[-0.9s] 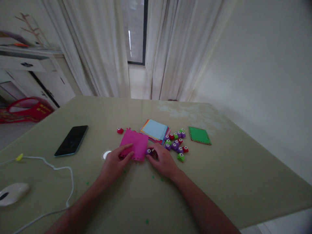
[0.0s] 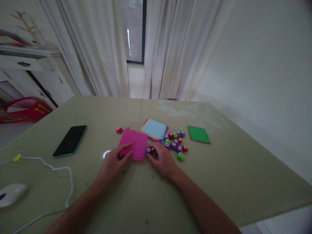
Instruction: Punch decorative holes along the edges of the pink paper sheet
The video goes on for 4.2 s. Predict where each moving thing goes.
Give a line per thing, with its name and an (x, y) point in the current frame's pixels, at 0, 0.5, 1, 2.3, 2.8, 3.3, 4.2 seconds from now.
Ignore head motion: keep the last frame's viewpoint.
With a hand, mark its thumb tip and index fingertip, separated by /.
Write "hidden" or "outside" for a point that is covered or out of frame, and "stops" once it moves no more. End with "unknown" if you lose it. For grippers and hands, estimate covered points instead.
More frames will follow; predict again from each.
left hand: (133, 151)/(131, 144) (132, 150)/(129, 144) (132, 150)/(130, 143) (135, 153)/(134, 146) (135, 159)/(138, 150) (136, 161)/(139, 156) (135, 161)/(140, 155)

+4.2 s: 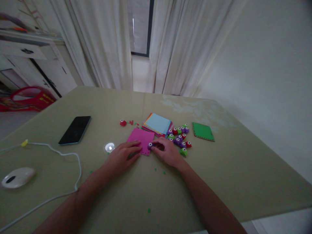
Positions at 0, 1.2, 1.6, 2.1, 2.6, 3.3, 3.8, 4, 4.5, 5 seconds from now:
pink paper sheet: (140, 141) (139, 141) (140, 140) (140, 140) (139, 142) (138, 149) stops
purple craft punch: (151, 146) (152, 146) (150, 147) (149, 146) (157, 145) (166, 141) stops
red craft punch: (123, 123) (123, 123) (123, 123) (123, 123) (123, 123) (123, 123) (123, 123) (123, 125) (155, 150) (154, 149)
left hand: (139, 154)/(143, 149) (146, 154)/(153, 144) (146, 151)/(152, 144) (140, 147)/(145, 137) (139, 150)/(140, 141) (139, 151)/(138, 139) (140, 151)/(139, 139) (139, 152)/(138, 140) (141, 154)/(140, 138) (142, 159)/(142, 141)
right hand: (150, 147)/(150, 145) (154, 148)/(149, 143) (154, 149)/(149, 146) (157, 143)/(154, 138) (155, 146)/(155, 144) (126, 129)/(128, 123) (130, 129)/(125, 121) (123, 128)/(120, 127) (153, 153)/(152, 148) (155, 152)/(152, 148)

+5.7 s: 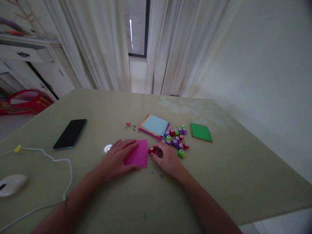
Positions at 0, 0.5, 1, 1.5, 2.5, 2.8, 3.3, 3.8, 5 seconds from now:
left hand: (139, 166)/(139, 143) (138, 164)/(138, 143) (145, 163)/(145, 143) (145, 160)/(143, 143) (145, 161)/(144, 143) (144, 160)/(143, 143) (144, 162)/(145, 143) (145, 165)/(147, 144) (145, 163)/(147, 144)

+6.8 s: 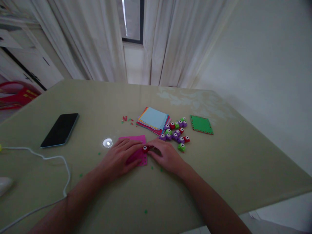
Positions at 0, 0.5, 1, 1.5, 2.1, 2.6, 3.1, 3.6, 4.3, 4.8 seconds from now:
left hand: (140, 158)/(146, 145) (140, 159)/(145, 147) (140, 158)/(145, 145) (140, 159)/(145, 149) (137, 155)/(143, 152) (135, 154)/(142, 152) (133, 146)/(138, 143) (129, 140)/(126, 142) (129, 144)/(126, 134) (128, 146)/(124, 136)
right hand: (147, 152)/(143, 147) (147, 153)/(144, 147) (148, 152)/(144, 145) (148, 153)/(144, 147) (148, 152)/(144, 153) (148, 152)/(144, 152) (149, 142)/(160, 153) (147, 140)/(158, 151) (142, 149)/(147, 143) (146, 155)/(147, 149)

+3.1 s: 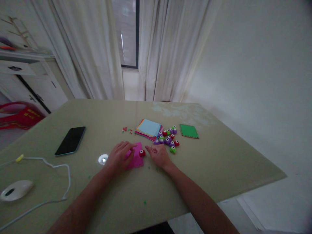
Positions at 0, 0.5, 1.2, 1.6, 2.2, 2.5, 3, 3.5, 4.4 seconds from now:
pink paper sheet: (133, 156) (130, 156) (130, 158) (129, 158) (130, 159) (130, 160) (123, 152) (123, 153) (117, 157)
red craft punch: (142, 153) (142, 153) (142, 153) (147, 154) (184, 135) (182, 138) hidden hidden hidden
bunch of colorful craft punches: (168, 138) (168, 138) (168, 138) (168, 138) (168, 138) (168, 138) (168, 139) (170, 139) (167, 144)
left hand: (133, 150)/(136, 148) (129, 145)/(127, 148) (129, 149)/(126, 142) (128, 152)/(124, 144) (128, 151)/(127, 145) (130, 152)/(130, 147) (141, 154)/(142, 143) (173, 154)/(168, 132) (130, 163)/(128, 147)
right hand: (146, 146)/(155, 155) (144, 145)/(153, 154) (140, 152)/(144, 147) (144, 158)/(144, 153) (179, 135)/(181, 135) (177, 138)/(179, 137) (173, 129)/(175, 125) (170, 127)/(167, 129) (169, 133)/(167, 133)

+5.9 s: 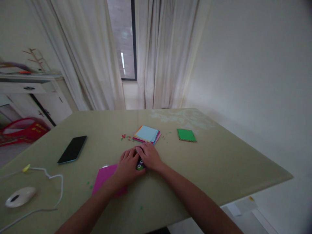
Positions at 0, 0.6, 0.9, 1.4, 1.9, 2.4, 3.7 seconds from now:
pink paper sheet: (109, 180) (109, 180) (98, 171) (120, 202) (147, 162) (143, 167) (145, 164)
bunch of colorful craft punches: (140, 162) (123, 149) (118, 148) stops
left hand: (142, 167)/(143, 152) (128, 157)/(123, 140) (107, 173)/(97, 159) (117, 226)/(119, 195) (145, 171)/(148, 159) (138, 164)/(140, 162) (134, 158)/(132, 158)
right hand: (136, 148)/(136, 149) (122, 137)/(122, 136) (126, 134)/(125, 135) (148, 143)/(146, 142) (156, 145)/(153, 145) (152, 158)/(152, 152) (146, 153)/(156, 158)

